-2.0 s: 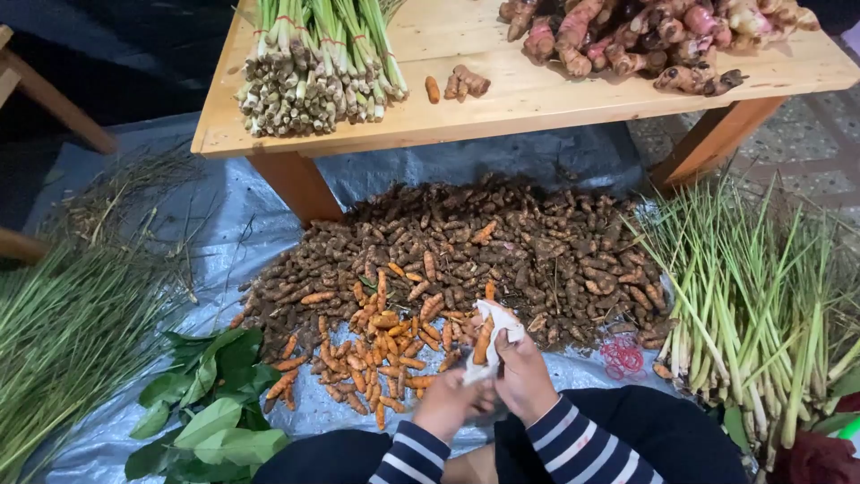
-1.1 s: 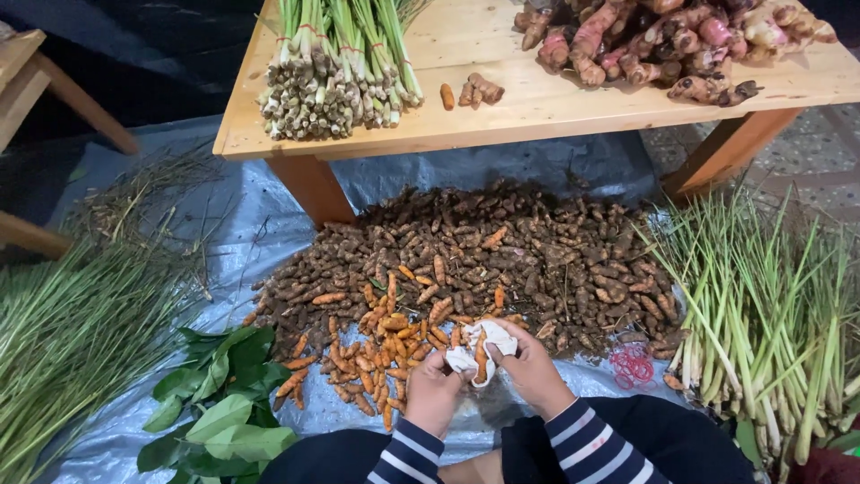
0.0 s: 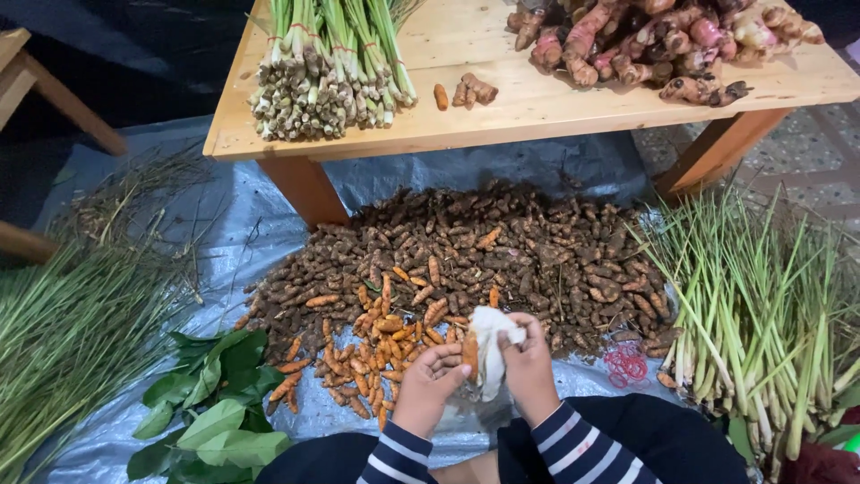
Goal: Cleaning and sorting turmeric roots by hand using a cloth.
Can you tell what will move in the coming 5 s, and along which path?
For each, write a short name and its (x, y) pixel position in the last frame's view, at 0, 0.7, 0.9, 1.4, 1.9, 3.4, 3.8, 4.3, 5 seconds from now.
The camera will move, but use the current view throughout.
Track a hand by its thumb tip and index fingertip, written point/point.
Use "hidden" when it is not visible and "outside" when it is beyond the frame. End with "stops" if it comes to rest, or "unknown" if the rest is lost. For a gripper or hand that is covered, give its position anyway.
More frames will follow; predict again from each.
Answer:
white cloth: (493, 342) (503, 334) (476, 350) (461, 357) (486, 339) (473, 360) (512, 329) (491, 349) (500, 340)
orange turmeric root: (470, 354) (465, 353) (457, 361) (437, 353) (451, 355) (452, 358) (459, 361) (472, 365) (464, 351)
left hand: (465, 373)/(461, 350) (458, 366)/(460, 346) (466, 381)/(468, 359) (450, 364)/(443, 353) (455, 367)/(444, 351) (461, 374)/(456, 352) (447, 361)/(447, 342) (468, 379)/(466, 350) (460, 366)/(454, 344)
right hand: (499, 337)/(504, 319) (523, 321)/(517, 315) (481, 367)/(478, 344) (473, 380)/(455, 342) (490, 359)/(482, 320) (481, 364)/(469, 341) (536, 323)/(524, 317) (516, 333)/(495, 328) (524, 330)/(507, 313)

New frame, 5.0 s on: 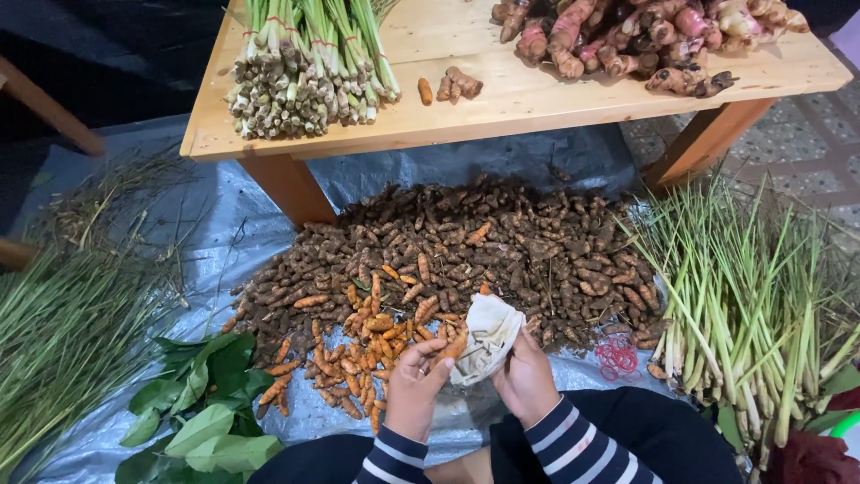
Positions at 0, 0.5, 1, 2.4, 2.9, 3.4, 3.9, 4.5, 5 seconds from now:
white cloth: (489, 337) (474, 359) (466, 338) (456, 345) (456, 347) (464, 342) (469, 345) (460, 339) (447, 340)
orange turmeric root: (453, 350) (458, 349) (455, 336) (449, 327) (455, 325) (433, 341) (447, 351) (445, 361) (440, 347)
left hand: (449, 365)/(443, 343) (444, 367)/(432, 335) (423, 352)/(440, 340) (427, 358)/(434, 338) (428, 359)/(423, 325) (420, 345)/(424, 334) (435, 353)/(442, 338) (464, 375)/(457, 364) (451, 370)/(452, 349)
right hand: (513, 327)/(496, 311) (477, 345)/(474, 321) (473, 351)/(476, 320) (469, 347)/(470, 320) (473, 346)/(468, 324) (470, 353)/(469, 322) (484, 340)/(474, 320) (479, 361)/(457, 336) (464, 365)/(455, 325)

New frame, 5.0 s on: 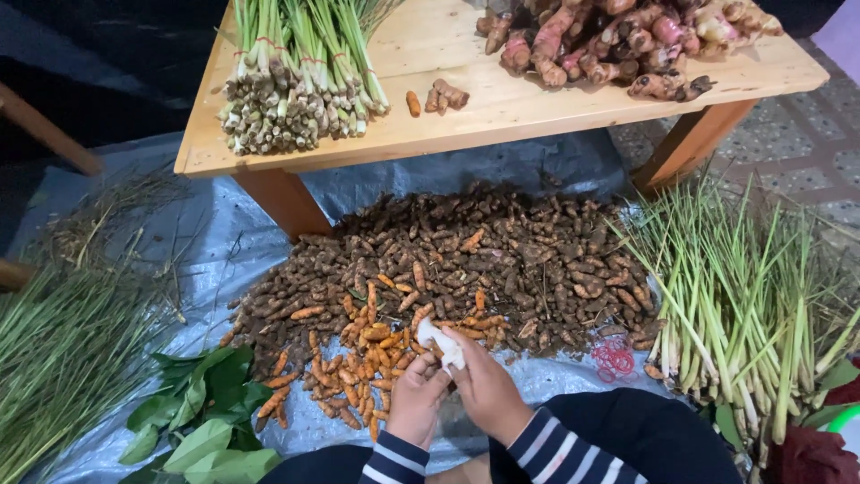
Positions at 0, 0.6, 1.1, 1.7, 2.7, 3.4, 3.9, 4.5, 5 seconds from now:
white cloth: (441, 344) (452, 350) (452, 355) (474, 347) (482, 334) (479, 337) (484, 334) (460, 322) (468, 331)
orange turmeric root: (434, 351) (429, 355) (435, 355) (447, 357) (422, 92) stops
left hand: (447, 374)/(448, 353) (436, 363)/(429, 344) (443, 370)/(434, 343) (449, 372)/(436, 355) (427, 104)/(414, 96) (415, 165)/(411, 159) (266, 361)/(256, 347) (305, 323)/(298, 319) (315, 317)/(302, 313)
right hand: (458, 369)/(448, 329) (469, 364)/(453, 335) (469, 371)/(449, 339) (483, 357)/(470, 335) (493, 330)/(491, 317) (501, 327)/(494, 316) (500, 314)/(490, 310) (471, 335)/(471, 310) (480, 337)/(481, 316)

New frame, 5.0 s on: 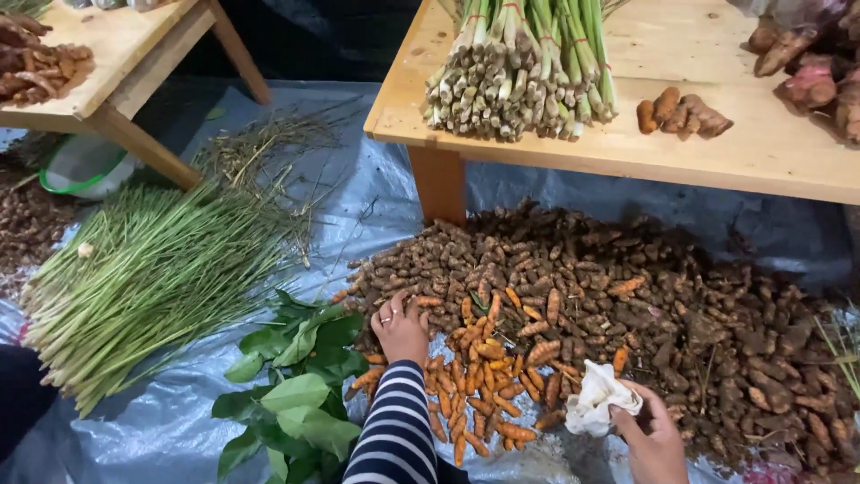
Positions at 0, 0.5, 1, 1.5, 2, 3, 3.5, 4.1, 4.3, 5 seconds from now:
white cloth: (598, 398) (596, 405) (662, 433) outside outside outside outside outside outside outside
orange turmeric root: (426, 301) (429, 303) (541, 368) outside (574, 437) (606, 457) outside (598, 476) (581, 477) (582, 445)
left hand: (426, 314)/(414, 305) (425, 318)/(417, 304) (527, 390)/(537, 387) outside (557, 460)/(564, 456) outside outside/(584, 478) (579, 482)/(580, 457) outside/(587, 476) (566, 473)/(564, 445)
right hand: (615, 414)/(619, 387) (622, 409)/(622, 390) (710, 427)/(669, 402) outside/(639, 473) outside/(710, 468) outside/(613, 458) outside outside/(689, 464) outside/(615, 474) outside

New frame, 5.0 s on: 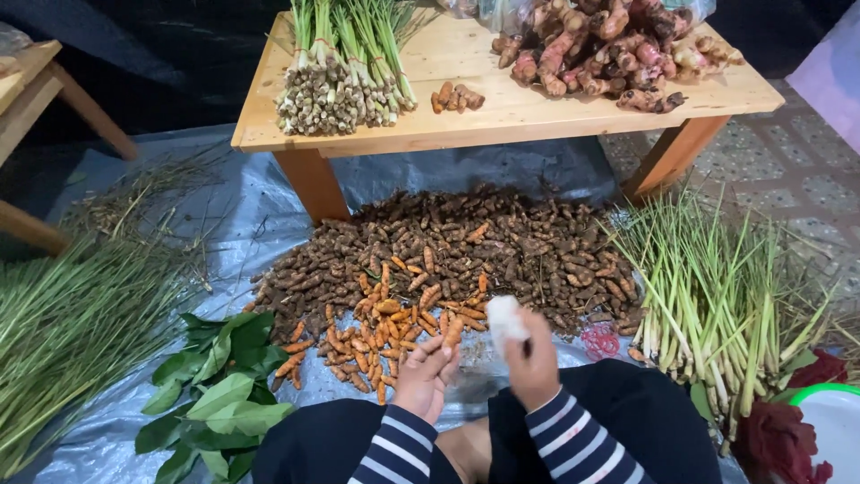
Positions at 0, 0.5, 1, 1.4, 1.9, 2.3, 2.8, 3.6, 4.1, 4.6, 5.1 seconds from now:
white cloth: (505, 321) (456, 341) (459, 339) (469, 337) (476, 343) (466, 343) (480, 335) (494, 366) (489, 381) (508, 322) (480, 338)
orange turmeric root: (453, 335) (442, 352) (450, 358) (455, 360) (453, 357) (444, 351) (452, 356) (494, 335) (475, 357) (455, 347) (456, 353)
left hand: (442, 353)/(441, 339) (449, 357)/(448, 344) (450, 357)/(457, 351) (447, 352)/(455, 352) (437, 349)/(456, 348) (449, 353)/(447, 338) (461, 367)/(453, 347) (453, 354)/(446, 319) (443, 349)/(432, 373) (448, 355)/(442, 344) (454, 364)/(448, 350)
right hand: (513, 341)/(515, 315) (470, 361)/(462, 332) (469, 362)/(455, 336) (480, 357)/(468, 336) (491, 356)/(477, 337) (479, 355)/(466, 339) (499, 354)/(483, 328) (503, 333)/(483, 341) (482, 350)/(471, 368) (515, 325)/(509, 324) (483, 347)/(473, 329)

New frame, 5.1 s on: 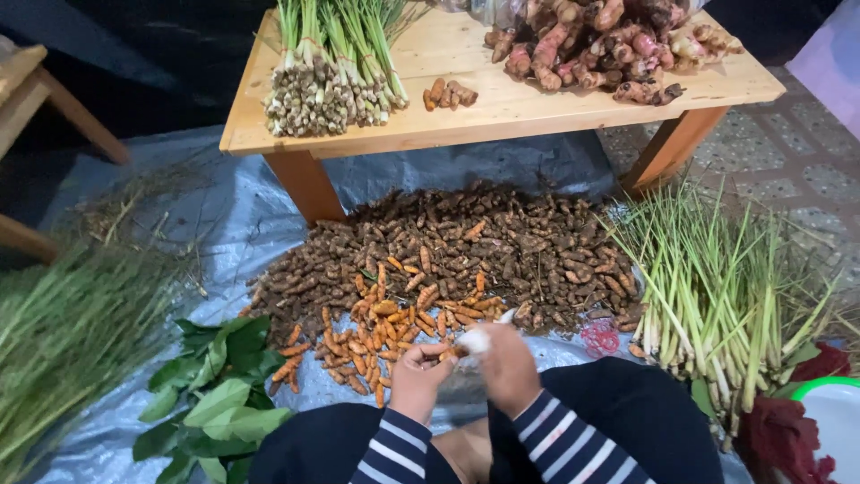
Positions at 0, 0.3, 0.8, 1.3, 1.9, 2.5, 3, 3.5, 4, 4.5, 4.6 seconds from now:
white cloth: (477, 339) (493, 325) (513, 321) (485, 337) (471, 350) (467, 340) (490, 329) (491, 347) (483, 341) (461, 352) (465, 340)
orange turmeric root: (453, 354) (461, 351) (463, 348) (465, 360) (426, 362) (448, 356) (464, 350) (471, 346) (434, 338) (449, 368) (454, 363)
left hand: (452, 365)/(445, 350) (456, 366)/(453, 362) (457, 366)/(455, 352) (469, 373)/(466, 361) (455, 360)/(463, 371) (454, 361)/(456, 358) (455, 362)/(455, 356) (456, 362)/(458, 354) (421, 340)/(430, 331) (442, 352)/(454, 343) (444, 351)/(455, 345)
right hand: (480, 349)/(470, 330) (504, 337)/(495, 322) (520, 332)/(511, 321) (495, 336)/(495, 321) (464, 362)/(472, 340) (463, 349)/(462, 336) (501, 324)/(502, 316) (514, 319)/(490, 315) (483, 340)/(491, 321) (465, 361)/(452, 348) (479, 352)/(466, 330)

